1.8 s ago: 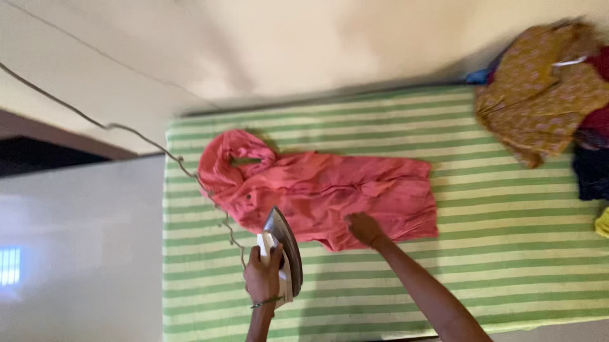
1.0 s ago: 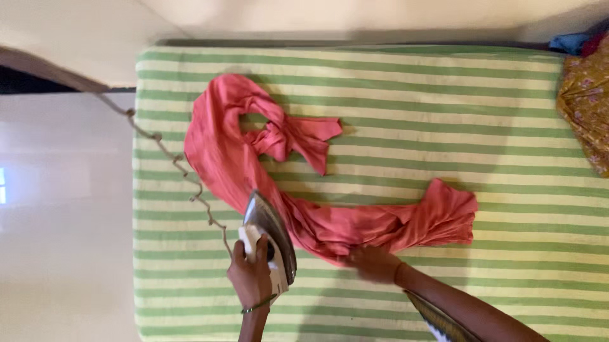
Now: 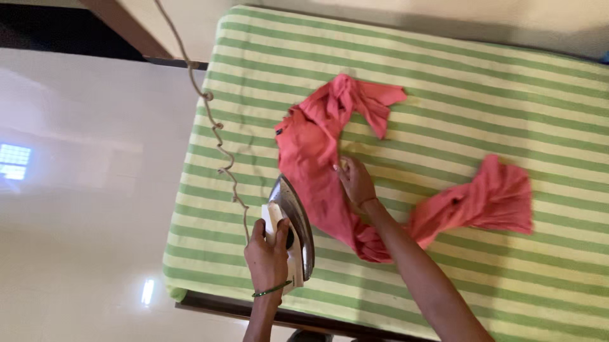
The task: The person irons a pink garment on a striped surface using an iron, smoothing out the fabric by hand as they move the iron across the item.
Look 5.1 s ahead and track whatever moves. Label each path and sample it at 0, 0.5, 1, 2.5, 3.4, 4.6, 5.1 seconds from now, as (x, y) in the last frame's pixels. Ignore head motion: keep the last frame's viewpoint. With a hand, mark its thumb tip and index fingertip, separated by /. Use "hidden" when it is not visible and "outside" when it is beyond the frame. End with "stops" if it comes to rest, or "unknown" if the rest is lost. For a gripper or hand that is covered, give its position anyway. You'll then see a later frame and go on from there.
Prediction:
white corded clothes iron: (290, 234) (296, 230) (303, 228) (295, 253) (276, 242) (356, 181) (472, 247)
pink leaf-print garment: (343, 209) (333, 214) (335, 225) (376, 196) (373, 188) (417, 219) (396, 199)
left hand: (286, 219)/(278, 232) (288, 222)/(283, 228) (295, 213)/(291, 216) (287, 244)/(285, 243) (274, 236)/(263, 235) (295, 212)/(287, 204) (257, 234)/(249, 241)
right hand: (337, 168)/(341, 164) (319, 177)/(320, 168) (315, 182)/(317, 173) (331, 55)/(364, 12) (404, 182)/(405, 174) (366, 187)/(375, 184) (518, 276)/(512, 257)

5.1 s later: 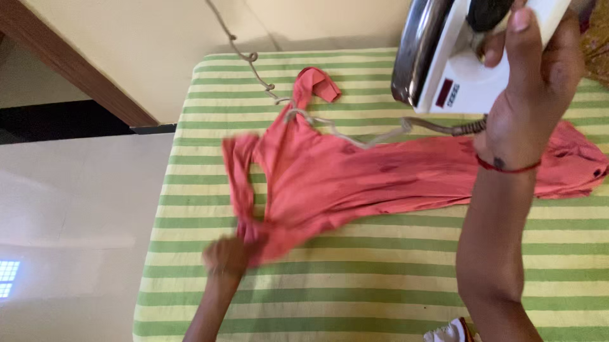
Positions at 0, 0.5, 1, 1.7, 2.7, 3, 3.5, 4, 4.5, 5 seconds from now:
white corded clothes iron: (471, 43) (433, 119) (389, 134) (331, 176) (395, 163) (390, 166) (384, 170) (372, 169) (354, 173) (338, 174)
pink leaf-print garment: (390, 176) (356, 178) (349, 165) (382, 161) (403, 159) (400, 155) (407, 178) (396, 184) (389, 198) (388, 188)
left hand: (250, 239)/(240, 253) (272, 142)/(266, 145) (295, 185)/(295, 198) (337, 173)/(324, 178) (399, 155)/(386, 160) (393, 154)/(377, 164) (389, 160)/(375, 167) (375, 162)/(360, 163) (361, 169)/(341, 165) (329, 182)/(329, 171)
right hand: (518, 31)/(506, 32) (460, 126)/(460, 125) (394, 151)/(411, 128) (515, 192)/(518, 182) (547, 143)/(589, 141) (521, 166)/(536, 177) (512, 107)/(516, 95) (537, 106)/(554, 89) (581, 158)/outside (345, 192)/(359, 183)

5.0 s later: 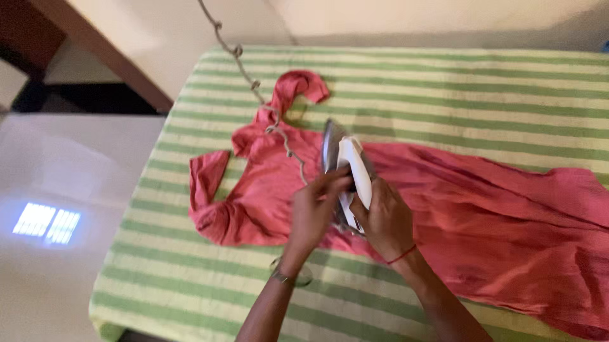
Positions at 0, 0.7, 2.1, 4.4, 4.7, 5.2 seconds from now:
white corded clothes iron: (348, 177) (325, 172) (399, 223) (341, 189) (307, 176) (378, 192)
pink leaf-print garment: (414, 209) (414, 209) (349, 169) (367, 210) stops
left hand: (337, 186)/(339, 173) (277, 209)/(254, 189) (268, 151)/(257, 131) (238, 169)/(228, 166) (348, 299)/(344, 281) (352, 304)/(353, 285)
right hand: (354, 197)/(370, 188) (332, 176)/(335, 148) (414, 240)/(422, 223) (340, 197)/(339, 184) (301, 185)/(297, 167) (376, 195)/(376, 181)

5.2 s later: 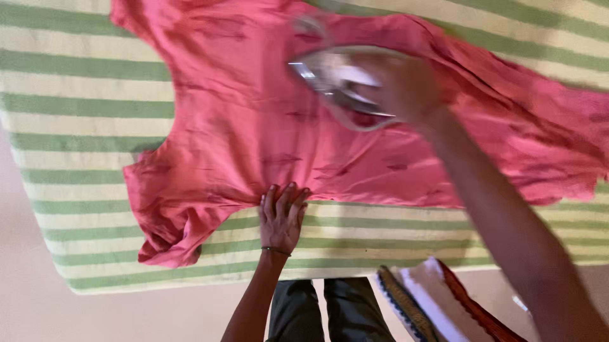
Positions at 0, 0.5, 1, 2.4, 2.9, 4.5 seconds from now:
white corded clothes iron: (354, 81) (406, 78) (295, 97) (341, 121) (357, 131) (371, 134)
left hand: (305, 206)/(307, 189) (314, 205)/(312, 192) (315, 204)/(312, 194) (338, 126)/(325, 141) (348, 158)/(342, 134) (380, 163)/(372, 145)
right hand: (350, 87)/(352, 60) (405, 86)/(403, 56) (266, 122)/(262, 92) (363, 162)/(356, 140) (528, 78)/(531, 76) unknown

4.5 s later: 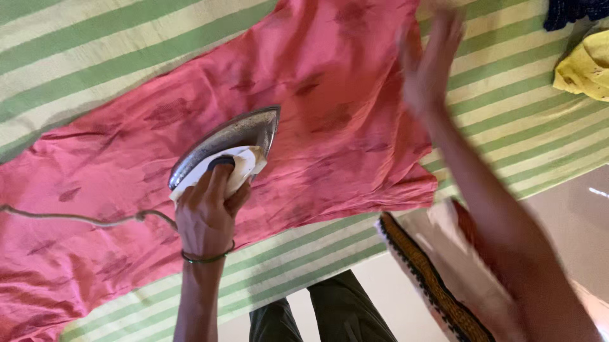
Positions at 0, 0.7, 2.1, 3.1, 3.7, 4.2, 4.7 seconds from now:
white corded clothes iron: (226, 160) (224, 172) (217, 132) (318, 87) (229, 135) (296, 88) (306, 82)
left hand: (250, 182)/(231, 169) (255, 177)/(237, 167) (259, 141)/(238, 129) (348, 113)/(344, 96) (266, 147)/(249, 133) (321, 117)/(319, 92) (326, 108)/(318, 87)

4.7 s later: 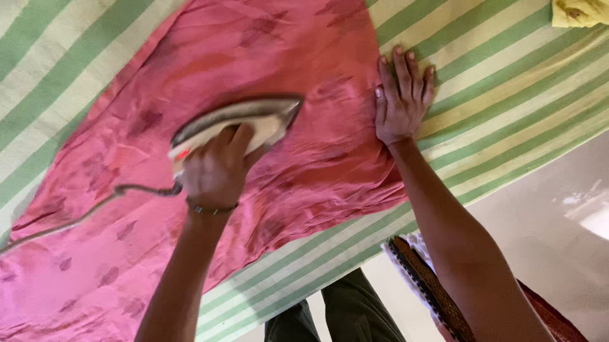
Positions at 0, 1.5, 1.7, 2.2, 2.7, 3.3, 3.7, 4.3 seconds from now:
white corded clothes iron: (234, 133) (215, 198) (205, 151) (204, 148) (248, 182) (231, 252) (311, 196) (312, 234)
pink leaf-print garment: (200, 157) (200, 157) (200, 157) (200, 157) (200, 157) (200, 157) (211, 199) (229, 201)
left hand: (264, 147)/(247, 133) (209, 193)/(201, 201) (196, 143)/(186, 150) (201, 146)/(183, 146) (284, 197)/(269, 181) (262, 258)/(244, 245) (334, 210)/(332, 197) (341, 246)/(327, 233)
right hand: (380, 86)/(384, 57) (376, 95)/(382, 66) (378, 95)/(384, 66) (378, 95)/(382, 66) (371, 102)/(374, 72) (378, 121)/(389, 96) (432, 180)/(437, 179) (436, 201)/(450, 205)

